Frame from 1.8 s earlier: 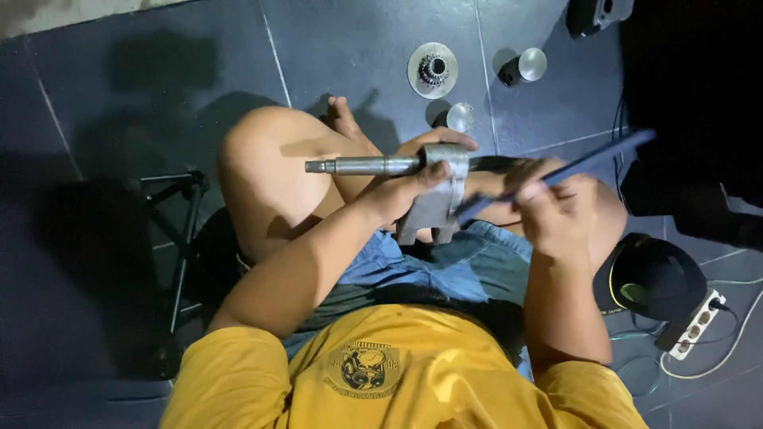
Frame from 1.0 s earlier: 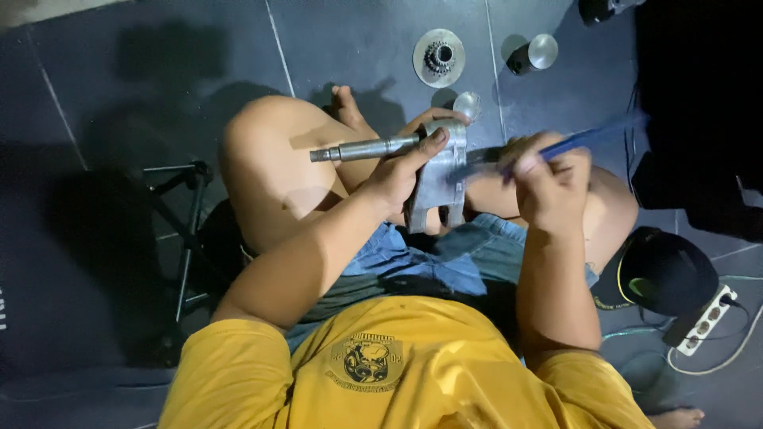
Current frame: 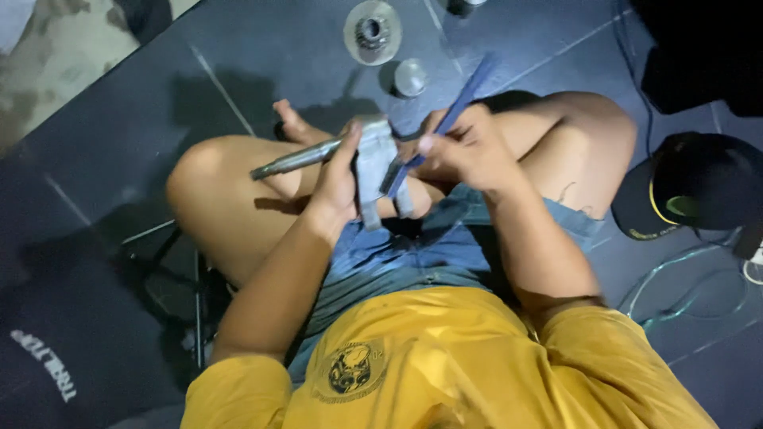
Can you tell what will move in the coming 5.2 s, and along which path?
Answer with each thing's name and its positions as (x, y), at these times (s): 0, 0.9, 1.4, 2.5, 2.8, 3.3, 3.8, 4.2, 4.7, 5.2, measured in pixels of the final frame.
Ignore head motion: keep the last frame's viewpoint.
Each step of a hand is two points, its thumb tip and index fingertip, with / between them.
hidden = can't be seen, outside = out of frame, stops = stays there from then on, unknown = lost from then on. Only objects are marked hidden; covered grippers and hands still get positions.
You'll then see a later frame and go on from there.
metal forked bracket with shaft: (376, 158) (371, 160) (368, 160) (445, 428) (426, 367) (374, 220) (369, 202) (395, 217) (392, 142) (395, 143)
blue-handled brush: (441, 129) (431, 111) (422, 118) (510, 401) (501, 357) (434, 268) (404, 218) (434, 212) (429, 176) (434, 139)
left hand: (364, 113)/(384, 116) (356, 125)/(383, 128) (349, 124)/(378, 132) outside/(465, 384) (449, 380)/(444, 371) (404, 231)/(390, 215) (381, 187)/(371, 184) (410, 197)/(406, 190) (394, 115)/(402, 121) (395, 109)/(397, 133)
right hand: (414, 143)/(428, 158) (407, 114)/(409, 128) (404, 120)/(407, 137) (483, 421)/(483, 400) (469, 366)/(471, 355) (442, 266)/(422, 274) (404, 221)/(398, 212) (421, 219)/(425, 211) (422, 182)/(428, 178) (425, 144)/(431, 140)

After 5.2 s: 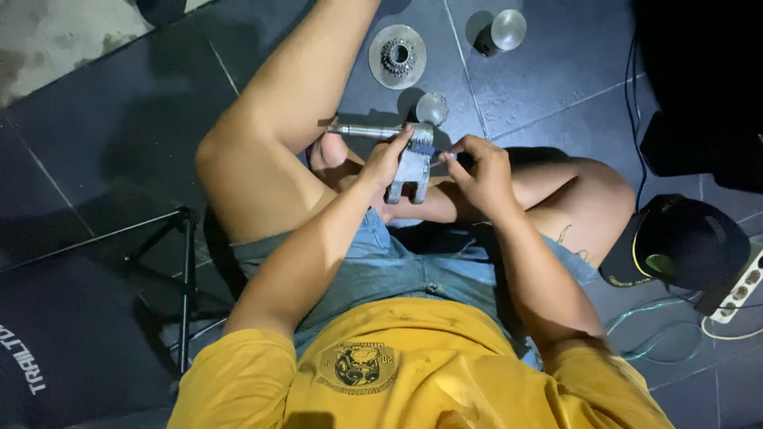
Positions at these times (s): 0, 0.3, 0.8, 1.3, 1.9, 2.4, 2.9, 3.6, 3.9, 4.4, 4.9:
blue-handled brush: (453, 156) (452, 153) (439, 163) (452, 144) (450, 150) (443, 162) (441, 159) (441, 164) (441, 173) (443, 158) (450, 148)
right hand: (444, 159)/(451, 156) (442, 157)/(451, 154) (423, 164)/(430, 165) (437, 142)/(449, 145) (433, 150)/(445, 151) (424, 166)/(434, 165) (423, 158)/(435, 158) (423, 166)/(435, 167) (420, 176)/(433, 175) (425, 160)/(437, 159) (430, 145)/(443, 149)

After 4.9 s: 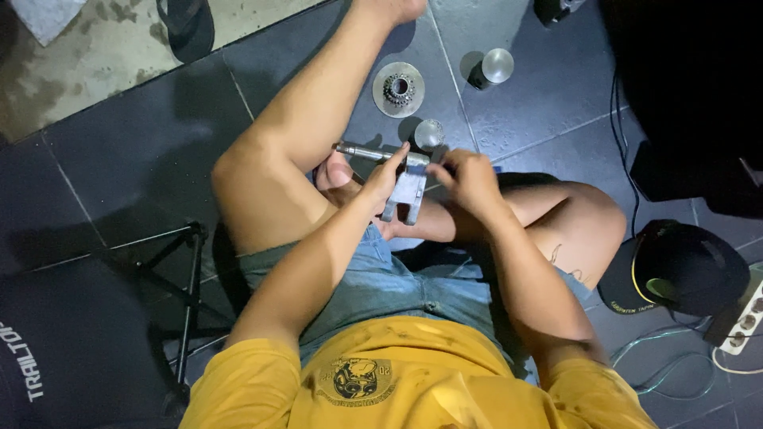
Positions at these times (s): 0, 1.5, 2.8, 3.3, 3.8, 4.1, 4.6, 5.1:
right hand: (427, 166)/(439, 170) (429, 171)/(440, 171) (424, 178)/(436, 178) (420, 183)/(432, 184) (430, 168)/(441, 170) (428, 167)/(438, 171) (424, 178)/(435, 179) (422, 182)/(431, 181)

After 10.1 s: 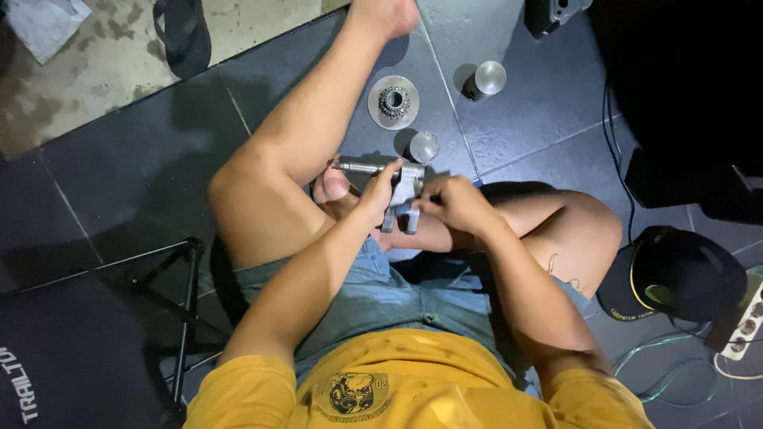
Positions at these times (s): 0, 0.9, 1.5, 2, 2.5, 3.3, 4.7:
blue-handled brush: (434, 198) (432, 202) (432, 185) (431, 183) (435, 185) (436, 188) (437, 195)
left hand: (411, 154)/(406, 174) (410, 157)/(406, 175) (408, 153)/(407, 166) (403, 152)/(407, 162) (409, 163)/(409, 171) (408, 164)/(405, 153) (399, 161)/(395, 162)
right hand: (416, 205)/(423, 203) (411, 209)/(419, 203) (418, 184)/(430, 184) (416, 181)/(426, 180) (417, 186)/(427, 190) (420, 187)/(430, 189) (420, 200)/(429, 200)

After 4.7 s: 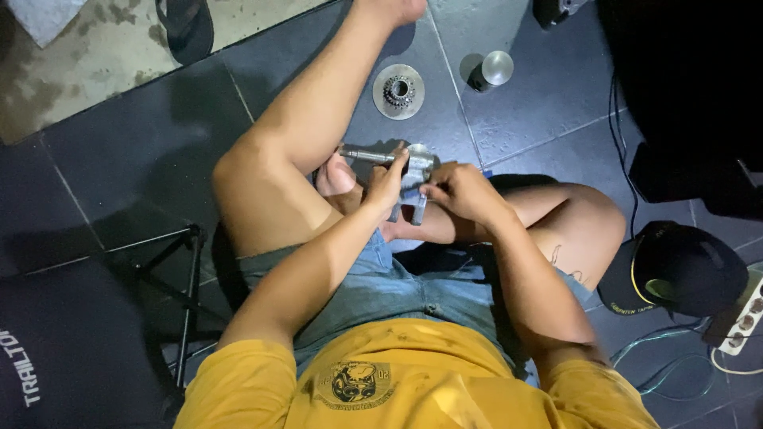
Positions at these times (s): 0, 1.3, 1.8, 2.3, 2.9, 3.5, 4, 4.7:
blue-handled brush: (441, 186) (441, 194) (449, 174) (453, 167) (446, 189) (448, 179) (452, 168) (442, 193)
right hand: (423, 191)/(432, 191) (423, 201)/(430, 200) (427, 175)/(436, 179) (432, 164)/(440, 169) (428, 193)/(433, 193) (427, 180)/(437, 182) (429, 164)/(439, 174) (424, 199)/(432, 201)

